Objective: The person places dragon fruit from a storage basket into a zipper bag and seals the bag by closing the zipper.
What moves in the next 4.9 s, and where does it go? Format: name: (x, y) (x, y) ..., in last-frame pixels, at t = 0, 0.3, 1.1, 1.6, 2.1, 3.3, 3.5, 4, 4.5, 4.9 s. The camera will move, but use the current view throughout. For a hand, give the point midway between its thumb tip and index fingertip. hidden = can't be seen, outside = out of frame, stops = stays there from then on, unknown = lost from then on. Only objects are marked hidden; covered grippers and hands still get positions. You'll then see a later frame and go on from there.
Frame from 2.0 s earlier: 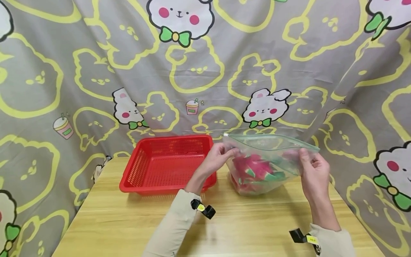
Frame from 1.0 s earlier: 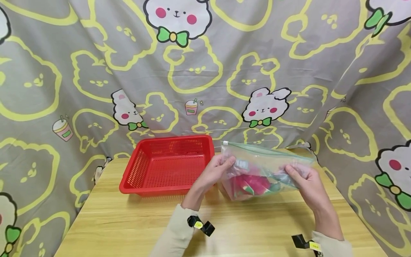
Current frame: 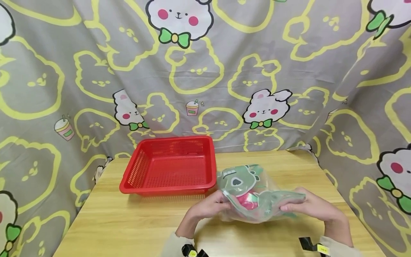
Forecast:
clear zipper bag with dragon fruit: (252, 194) (250, 191) (242, 178) (239, 177) (239, 172) (242, 172) (243, 174) stops
left hand: (239, 207) (238, 201) (225, 191) (222, 187) (228, 183) (217, 196) (215, 196) (215, 195) (218, 201) (217, 203)
right hand: (282, 209) (280, 207) (260, 193) (255, 189) (260, 185) (272, 195) (278, 190) (275, 191) (279, 194) (282, 202)

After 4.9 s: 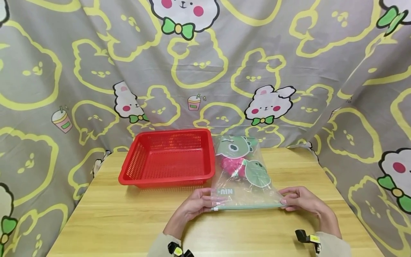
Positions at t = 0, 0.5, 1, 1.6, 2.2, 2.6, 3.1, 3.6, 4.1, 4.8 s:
left hand: (217, 199) (218, 200) (215, 205) stops

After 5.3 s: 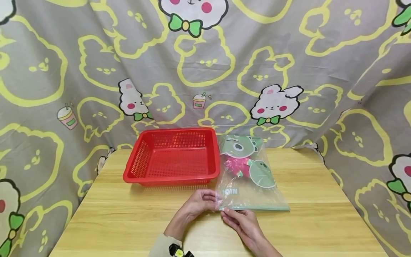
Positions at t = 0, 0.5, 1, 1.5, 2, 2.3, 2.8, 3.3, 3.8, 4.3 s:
right hand: (226, 210) (229, 210) (229, 211) (234, 211) (239, 211) (241, 211) (246, 210) (250, 210) (253, 210) (259, 211)

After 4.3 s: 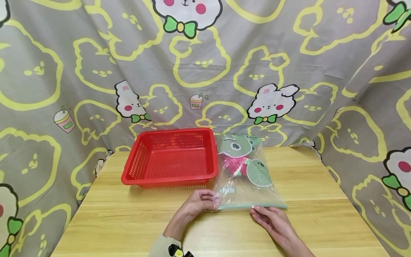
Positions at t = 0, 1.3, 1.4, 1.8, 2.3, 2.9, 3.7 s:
right hand: (257, 209) (271, 208) (273, 208) (278, 207) (285, 207) (291, 206) (291, 207)

